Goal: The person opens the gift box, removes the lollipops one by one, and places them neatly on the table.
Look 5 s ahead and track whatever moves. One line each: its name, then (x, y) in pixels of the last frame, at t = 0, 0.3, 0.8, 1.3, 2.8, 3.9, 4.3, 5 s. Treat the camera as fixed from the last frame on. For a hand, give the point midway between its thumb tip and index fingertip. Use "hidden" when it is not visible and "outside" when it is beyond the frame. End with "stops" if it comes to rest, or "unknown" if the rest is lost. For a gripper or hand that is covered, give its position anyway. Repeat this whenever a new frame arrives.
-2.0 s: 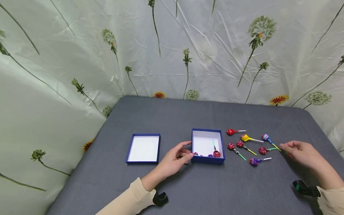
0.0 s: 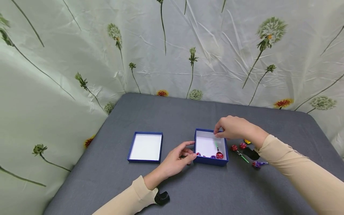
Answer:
red lollipop with green stick: (219, 154) (219, 154) (219, 154) (219, 154) (217, 154) (214, 152) (203, 142) (203, 142)

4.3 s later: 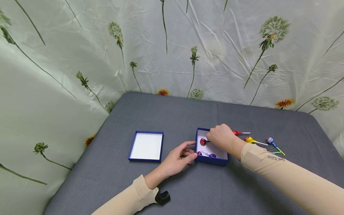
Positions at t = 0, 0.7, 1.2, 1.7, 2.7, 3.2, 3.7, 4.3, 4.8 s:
red lollipop with green stick: (204, 142) (204, 142) (202, 142) (202, 140) (207, 138) (217, 130) (233, 126) (247, 124) (253, 125)
right hand: (214, 141) (214, 141) (216, 142) (215, 142) (219, 135) (231, 130) (249, 129) (263, 127) (268, 129)

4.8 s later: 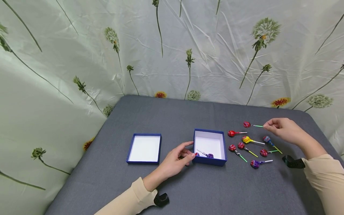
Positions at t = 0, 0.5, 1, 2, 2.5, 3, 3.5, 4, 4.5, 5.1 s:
right hand: (264, 128) (267, 130) (267, 132) (266, 131) (257, 124) (244, 123) (231, 126) (215, 135) (205, 145) (198, 153)

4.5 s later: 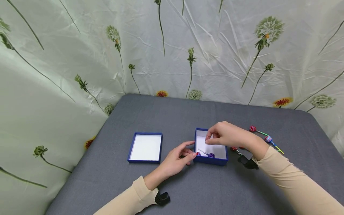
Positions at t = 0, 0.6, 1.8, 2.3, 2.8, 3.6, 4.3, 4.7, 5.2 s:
purple lollipop with white stick: (210, 155) (210, 155) (211, 155) (212, 155) (211, 154) (212, 145) (222, 142) (231, 141) (246, 145)
right hand: (206, 144) (199, 152) (200, 150) (208, 145) (211, 142) (220, 134) (231, 131) (243, 130) (260, 136)

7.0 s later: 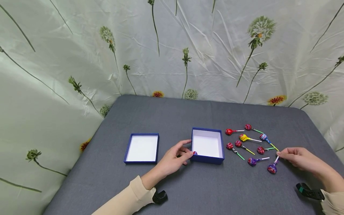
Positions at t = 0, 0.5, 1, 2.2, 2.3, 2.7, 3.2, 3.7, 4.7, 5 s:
right hand: (279, 158) (279, 158) (279, 158) (262, 135) (257, 133) (231, 134) (208, 149) (204, 156) (204, 154) (204, 151)

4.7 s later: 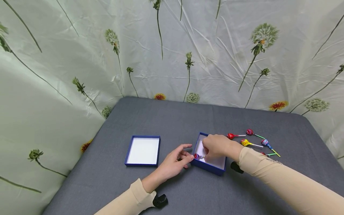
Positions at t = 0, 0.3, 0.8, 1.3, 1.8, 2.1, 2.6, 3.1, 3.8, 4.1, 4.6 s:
pink-purple lollipop with yellow stick: (198, 156) (197, 156) (198, 154) (203, 158) (201, 157) (202, 158) (198, 155) (198, 155) (199, 152) (201, 151) (205, 145)
right hand: (206, 158) (205, 155) (203, 152) (209, 149) (207, 148) (208, 147) (206, 148) (211, 151) (208, 146) (209, 144) (215, 137)

